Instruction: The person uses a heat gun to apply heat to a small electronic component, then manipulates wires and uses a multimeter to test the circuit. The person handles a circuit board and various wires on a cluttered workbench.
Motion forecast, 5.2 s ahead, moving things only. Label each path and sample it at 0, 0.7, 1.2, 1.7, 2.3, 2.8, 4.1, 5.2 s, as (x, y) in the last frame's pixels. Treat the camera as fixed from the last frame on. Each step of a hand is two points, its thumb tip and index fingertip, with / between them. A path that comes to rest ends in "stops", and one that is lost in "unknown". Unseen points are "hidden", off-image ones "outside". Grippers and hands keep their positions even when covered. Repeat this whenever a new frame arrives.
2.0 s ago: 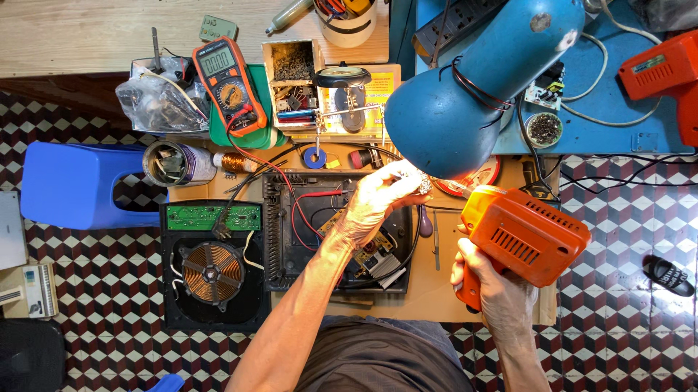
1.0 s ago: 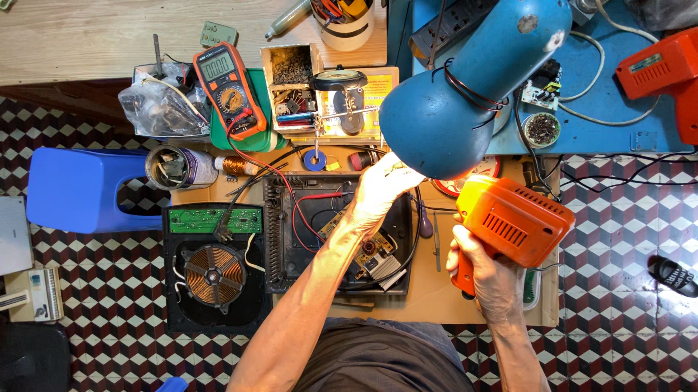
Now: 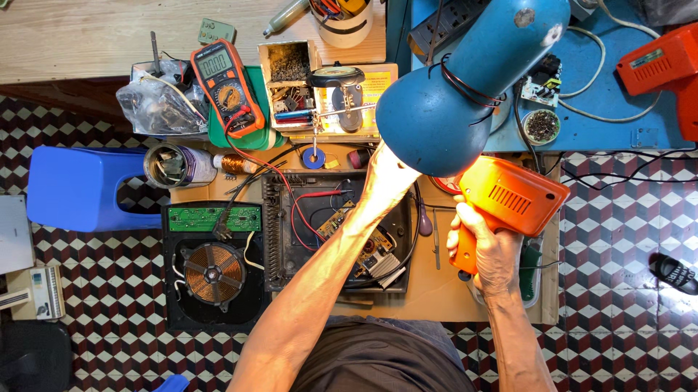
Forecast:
orange soldering gun: (504, 201) (550, 213) (552, 197) (540, 191) (530, 193) (527, 192) (542, 199) (545, 339)
left hand: (428, 153)/(425, 133) (426, 152)/(420, 134) (440, 133)/(431, 114) (423, 139)/(414, 123) (424, 135)/(416, 120) (424, 131)/(417, 118) (403, 145)/(399, 135) (377, 211)/(383, 198)
right hand: (463, 209)/(461, 198) (500, 212)/(500, 200) (492, 202)/(489, 190) (483, 203)/(479, 192) (475, 206)/(470, 197) (472, 204)/(468, 195) (485, 208)/(482, 199) (499, 312)/(505, 295)

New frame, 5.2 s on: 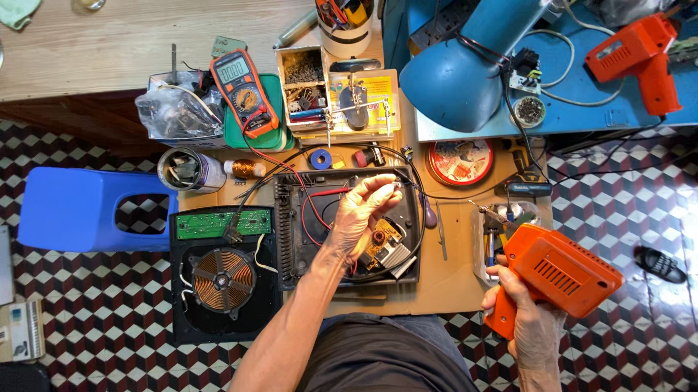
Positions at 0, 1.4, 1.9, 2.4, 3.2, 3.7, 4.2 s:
orange soldering gun: (551, 277) (518, 286) (527, 271) (521, 259) (525, 235) stops
left hand: (386, 190)/(390, 179) (387, 170)/(393, 165) (384, 156)/(383, 148) (389, 156)/(396, 149) (412, 141)/(422, 129) (408, 146)/(419, 137) (410, 153)/(418, 145)
right hand: (504, 272)/(508, 259) (524, 287)/(548, 270) (539, 293)/(556, 282) (517, 279)/(545, 266) (429, 149)/(433, 144) (431, 151)/(433, 148) (426, 157)/(427, 147)

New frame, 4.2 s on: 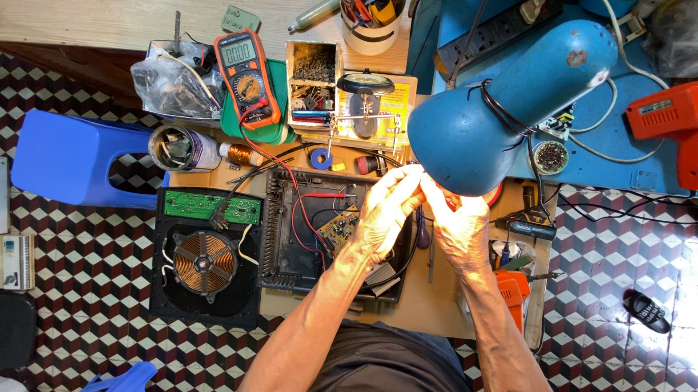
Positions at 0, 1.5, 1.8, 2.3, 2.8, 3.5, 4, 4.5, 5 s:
left hand: (410, 177)/(420, 169) (418, 183)/(425, 164) (417, 181)/(424, 162) (418, 177)/(427, 161) (417, 176)/(427, 160) (416, 177)/(425, 160) (415, 179)/(423, 164) (391, 218)/(392, 211) (388, 209)/(386, 211)
right hand: (426, 187)/(429, 175) (430, 192)/(437, 178) (427, 192)/(436, 178) (426, 189)/(434, 176) (427, 191)/(436, 177) (426, 190)/(433, 179) (426, 192)/(431, 180) (419, 247)/(424, 232) (450, 268)/(453, 259)

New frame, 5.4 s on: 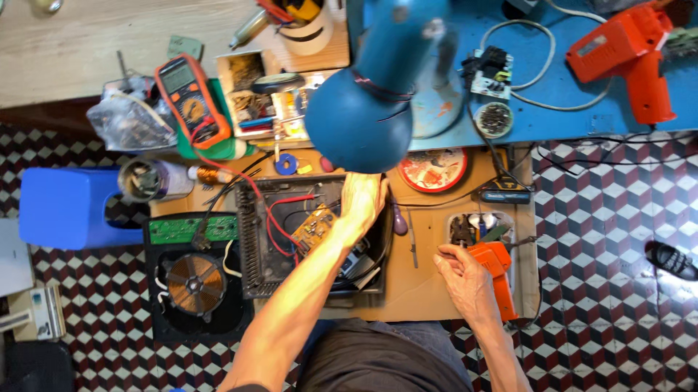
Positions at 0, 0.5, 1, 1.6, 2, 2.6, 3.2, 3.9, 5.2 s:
left hand: (376, 175)/(374, 170) (379, 151)/(375, 145) (391, 156)/(388, 148) (383, 166)/(378, 154) (382, 207)/(375, 188) (381, 231)/(373, 192) (392, 201)/(390, 163) (384, 196)/(371, 176) (382, 195)/(381, 176)
right hand: (438, 259)/(442, 249) (493, 262)/(489, 255) (500, 248)/(493, 247) (486, 253)/(486, 248) (421, 217)/(418, 196) (403, 211)/(392, 198) (424, 181)/(407, 178) (406, 184)/(399, 167) (407, 187)/(397, 176)

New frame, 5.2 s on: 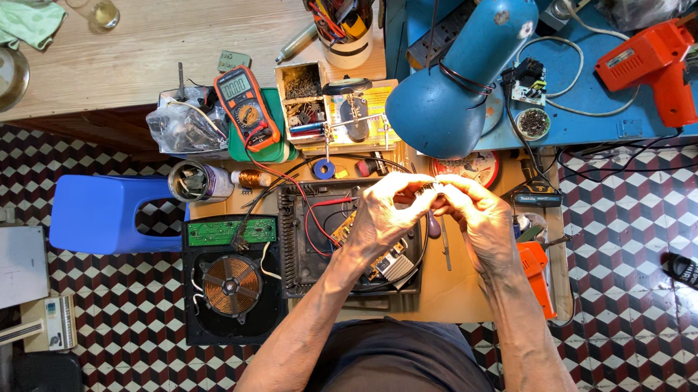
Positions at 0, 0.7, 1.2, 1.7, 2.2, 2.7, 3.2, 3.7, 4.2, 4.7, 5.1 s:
small scrap circuit board: (434, 191) (423, 187) (413, 179) (405, 178) (415, 178) (426, 178) (425, 184) (424, 180) (431, 185) (463, 182) hidden
left hand: (433, 195)/(429, 179) (428, 194)/(425, 172) (420, 182)/(411, 164) (418, 183)/(408, 170) (419, 187)/(414, 164) (415, 187)/(419, 170) (421, 195)/(414, 170) (411, 191)/(407, 185) (417, 205)/(418, 194) (336, 243)/(351, 250) outside/(563, 377)
right hand: (450, 192)/(439, 181) (441, 183)/(432, 171) (438, 176)/(430, 173) (434, 178)/(428, 175) (437, 177)/(431, 171) (437, 180)/(431, 171) (439, 187)/(434, 178) (434, 194)/(436, 182) (433, 213)/(439, 202) (459, 199)/(464, 186) (406, 257)/(403, 250)

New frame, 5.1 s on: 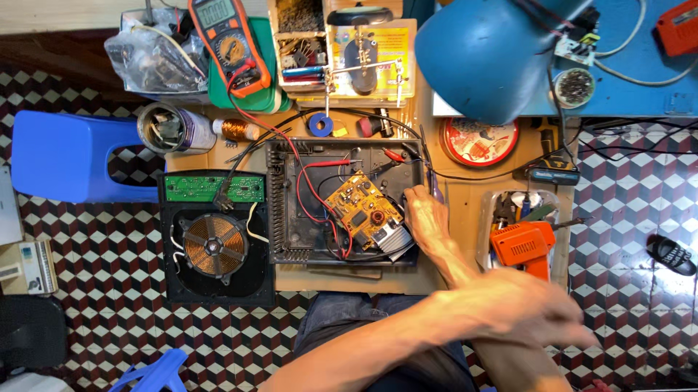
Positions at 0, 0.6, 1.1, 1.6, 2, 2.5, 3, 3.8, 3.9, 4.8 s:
tiny dark electronic component: hidden hidden hidden (395, 218) (408, 216) (451, 178) (456, 141) (453, 133) (453, 134) (461, 137)
left hand: (582, 349)/(573, 332) (524, 350)/(525, 342) (387, 385)/(410, 384) outside (387, 226)/(393, 203) (438, 186)/(444, 173) (441, 143)/(449, 138) (437, 135)/(445, 132) (437, 136)/(444, 133) (442, 143)/(456, 134)
right hand: (411, 208)/(408, 200) (414, 185)/(415, 179) (417, 227)/(414, 222) (401, 218)/(399, 218) (420, 225)/(421, 213) (454, 190)/(465, 180) (464, 153)/(466, 139) (465, 144)/(463, 133) (464, 144)/(463, 133) (464, 151)/(472, 135)

